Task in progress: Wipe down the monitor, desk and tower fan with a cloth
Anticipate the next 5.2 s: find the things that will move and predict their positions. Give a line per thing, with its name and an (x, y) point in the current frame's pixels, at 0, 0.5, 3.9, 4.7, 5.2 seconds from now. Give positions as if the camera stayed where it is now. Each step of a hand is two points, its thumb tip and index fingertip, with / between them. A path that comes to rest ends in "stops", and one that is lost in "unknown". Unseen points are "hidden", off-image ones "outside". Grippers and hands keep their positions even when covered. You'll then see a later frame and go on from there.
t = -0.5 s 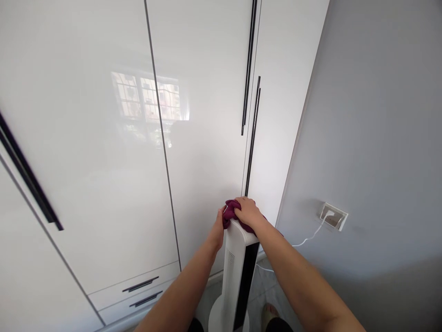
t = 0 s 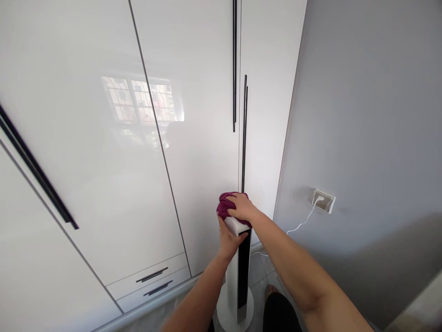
purple cloth: (231, 207) (242, 222) hidden (250, 282) (249, 281)
right hand: (227, 212)/(225, 199) (249, 242)/(238, 226) unknown

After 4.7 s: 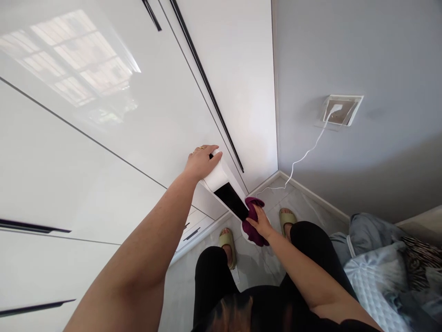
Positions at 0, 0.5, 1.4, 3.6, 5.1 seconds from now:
purple cloth: (253, 222) (253, 221) (251, 219) (232, 173) (256, 222)
left hand: (220, 152)/(219, 148) (224, 152)/(223, 147) (224, 150)/(223, 146) (195, 155)/(199, 148) (217, 155)/(215, 149)

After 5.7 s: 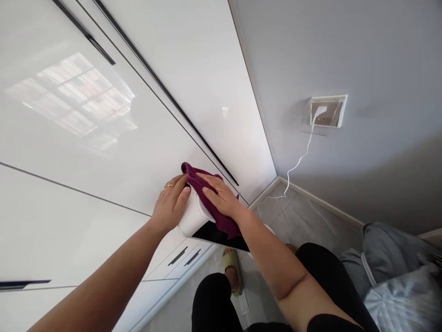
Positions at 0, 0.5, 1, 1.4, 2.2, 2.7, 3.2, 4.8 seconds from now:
purple cloth: (213, 200) (252, 224) (259, 241) (239, 229) (234, 222) (254, 240) (231, 233) (260, 245)
right hand: (202, 188)/(193, 174) (239, 214)/(240, 216) (253, 217)/(251, 221) (234, 206)/(230, 201) (226, 201)/(221, 196) (245, 215)/(242, 216) (224, 207)/(222, 197) (249, 218)/(251, 221)

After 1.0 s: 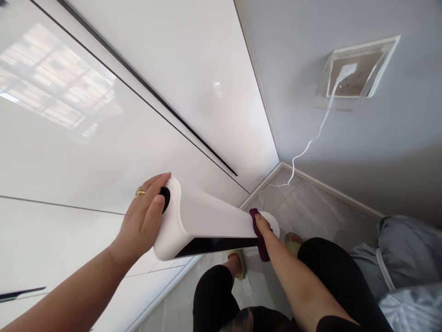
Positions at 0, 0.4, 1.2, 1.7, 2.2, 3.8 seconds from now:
purple cloth: (260, 235) (236, 230) (229, 224) (254, 236) (226, 241) (261, 239)
right hand: (253, 210)/(250, 214) (229, 206)/(225, 198) (219, 201)/(214, 193) (244, 209)/(241, 210) (215, 212)/(213, 197) (249, 212)/(251, 213)

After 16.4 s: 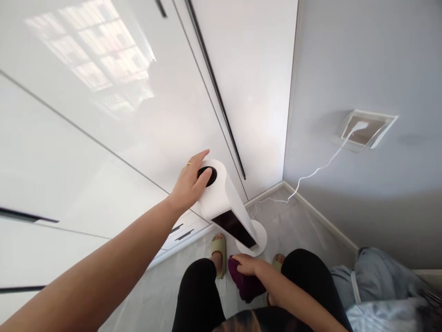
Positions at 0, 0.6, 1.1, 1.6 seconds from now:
purple cloth: (246, 279) (196, 311) (184, 331) outside
left hand: (209, 167)/(209, 151) (210, 315)/(208, 275) (180, 330)/(176, 296) outside
right hand: (238, 270)/(232, 266) (199, 302)/(195, 269) (190, 196)/(185, 165) (191, 181)/(201, 170)

